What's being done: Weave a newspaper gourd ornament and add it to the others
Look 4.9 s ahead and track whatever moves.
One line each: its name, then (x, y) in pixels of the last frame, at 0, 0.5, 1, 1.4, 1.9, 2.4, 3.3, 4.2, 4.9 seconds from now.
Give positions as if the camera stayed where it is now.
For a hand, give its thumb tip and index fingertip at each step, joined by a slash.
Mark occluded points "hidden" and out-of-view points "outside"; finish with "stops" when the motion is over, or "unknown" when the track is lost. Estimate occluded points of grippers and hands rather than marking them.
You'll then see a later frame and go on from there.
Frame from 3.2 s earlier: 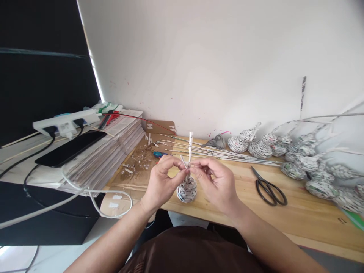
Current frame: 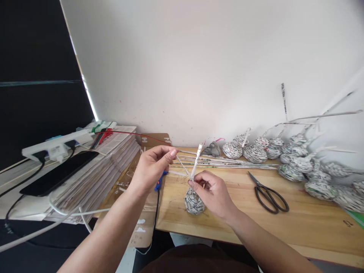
woven newspaper gourd with stem: (194, 199) (191, 197) (191, 198) (194, 202) (195, 203) (190, 204) (190, 208) (188, 201) (184, 202)
left hand: (177, 151)/(176, 151) (178, 150)/(183, 155) (184, 159)/(179, 162) (169, 152)/(165, 150) (170, 168)/(184, 160) (185, 179)/(190, 179) (183, 178)/(189, 176) (178, 173)/(182, 162) (177, 179)/(178, 167)
right hand: (190, 182)/(193, 185) (191, 182)/(194, 185) (191, 183)/(194, 186) (190, 184)/(194, 187) (190, 184)/(193, 187) (193, 182)/(192, 183) (199, 174)/(192, 175) (212, 163)/(206, 160) (198, 182)/(203, 185)

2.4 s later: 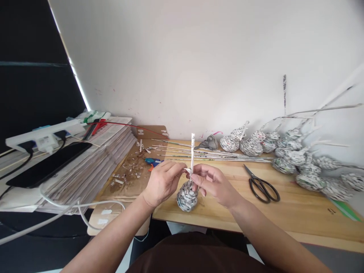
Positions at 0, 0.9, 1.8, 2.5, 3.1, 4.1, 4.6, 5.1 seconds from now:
woven newspaper gourd with stem: (187, 196) (187, 199) (185, 192) (181, 194) (181, 195) (180, 196) (172, 194) (190, 164)
left hand: (183, 171)/(187, 172) (181, 170)/(187, 169) (175, 165)/(179, 155) (174, 171)/(176, 160) (180, 169)/(182, 175) (184, 170)/(184, 172) (184, 167)/(182, 172) (190, 170)/(191, 155)
right hand: (191, 174)/(190, 175) (196, 166)/(190, 167) (210, 156)/(204, 153) (196, 174)/(200, 177) (196, 172)/(193, 173) (200, 160)/(203, 170) (201, 166)/(199, 162) (198, 163)/(203, 166)

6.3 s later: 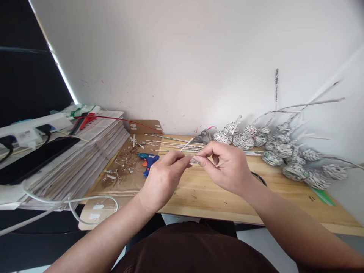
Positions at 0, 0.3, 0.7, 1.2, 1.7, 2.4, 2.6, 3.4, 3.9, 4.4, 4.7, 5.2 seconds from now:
woven newspaper gourd with stem: (192, 160) (195, 160) (193, 158) (192, 161) (189, 162) (190, 163) (188, 161) (156, 153) (159, 154) (172, 156) (176, 155) (146, 172)
left hand: (188, 163)/(195, 158) (187, 164)/(193, 161) (186, 160)/(190, 158) (184, 164)/(191, 160) (187, 164)/(189, 158) (186, 164)/(187, 164) (184, 165)/(188, 157) (183, 162)/(180, 159) (186, 164)/(184, 164) (189, 162)/(187, 163) (187, 159)/(188, 161) (183, 160)/(188, 158)
right hand: (196, 157)/(198, 162) (195, 153)/(200, 154) (200, 167)/(192, 158) (194, 154)/(200, 168) (194, 160)/(200, 167) (195, 166)/(194, 163) (196, 158)/(197, 163) (198, 152)/(201, 157) (196, 157)/(204, 161) (195, 159)/(198, 160) (194, 162)/(192, 161) (194, 158)/(200, 166)

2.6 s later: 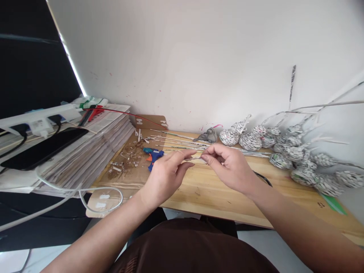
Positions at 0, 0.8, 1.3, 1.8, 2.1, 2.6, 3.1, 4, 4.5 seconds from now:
woven newspaper gourd with stem: (193, 159) (162, 148) (165, 150) (178, 153) (182, 152) (151, 167) (158, 158) (181, 158) (168, 172)
left hand: (190, 162)/(195, 154) (188, 159)/(186, 156) (191, 161)/(189, 161) (194, 159)/(193, 160) (193, 157)/(194, 159) (189, 157)/(194, 155) (197, 158)/(196, 157) (189, 155)/(193, 142) (181, 146)/(182, 146)
right hand: (202, 156)/(203, 161) (205, 150)/(207, 155) (203, 155)/(211, 159) (202, 156)/(205, 158) (200, 160)/(198, 158) (201, 156)/(206, 164) (199, 158)/(202, 164) (190, 150)/(200, 156) (179, 144)/(190, 152)

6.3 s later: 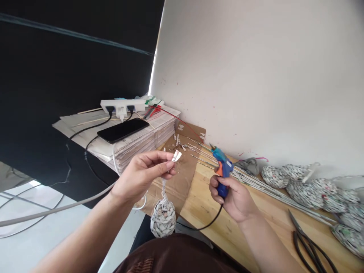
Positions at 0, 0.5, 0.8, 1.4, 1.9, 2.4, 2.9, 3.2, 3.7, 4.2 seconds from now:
woven newspaper gourd with stem: (163, 216) (171, 221) (173, 221) (171, 221) (172, 222) (172, 222) (172, 220) (164, 186) (143, 212) (149, 214)
blue hot glue gun: (223, 166) (246, 184) (251, 194) (249, 193) (252, 194) (250, 197) (242, 172) (204, 168) (191, 160) (190, 165)
left hand: (175, 164)/(174, 159) (199, 169)/(200, 165) (201, 171)/(202, 166) (201, 172)/(201, 169) (201, 173)/(202, 169) (201, 172)/(201, 168) (189, 167)/(189, 164) (157, 158)/(155, 153) (164, 164)/(165, 162) (182, 168)/(183, 166)
right hand: (217, 179)/(216, 175) (240, 199)/(239, 213) (240, 205)/(239, 217) (238, 202)/(233, 200) (240, 201)/(236, 195) (237, 205)/(234, 198) (229, 183)/(230, 187) (198, 178)/(197, 179) (186, 167)/(191, 178) (202, 164)/(199, 161)

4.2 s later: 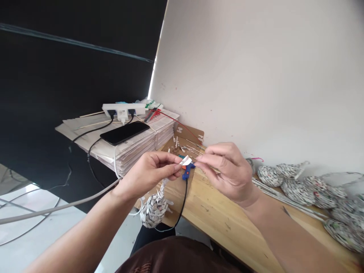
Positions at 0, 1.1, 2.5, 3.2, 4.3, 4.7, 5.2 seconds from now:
woven newspaper gourd with stem: (154, 209) (160, 220) (161, 216) (163, 220) (165, 222) stops
left hand: (183, 167)/(184, 165) (189, 176)/(195, 178) (194, 176)/(198, 178) (197, 180)/(203, 183) (197, 180)/(203, 175) (196, 180)/(200, 167) (198, 184)/(203, 175)
right hand: (202, 163)/(199, 160) (203, 174)/(203, 174) (211, 176)/(209, 171) (203, 182)/(208, 190) (207, 174)/(220, 193) (203, 182)/(204, 182) (209, 170)/(224, 192)

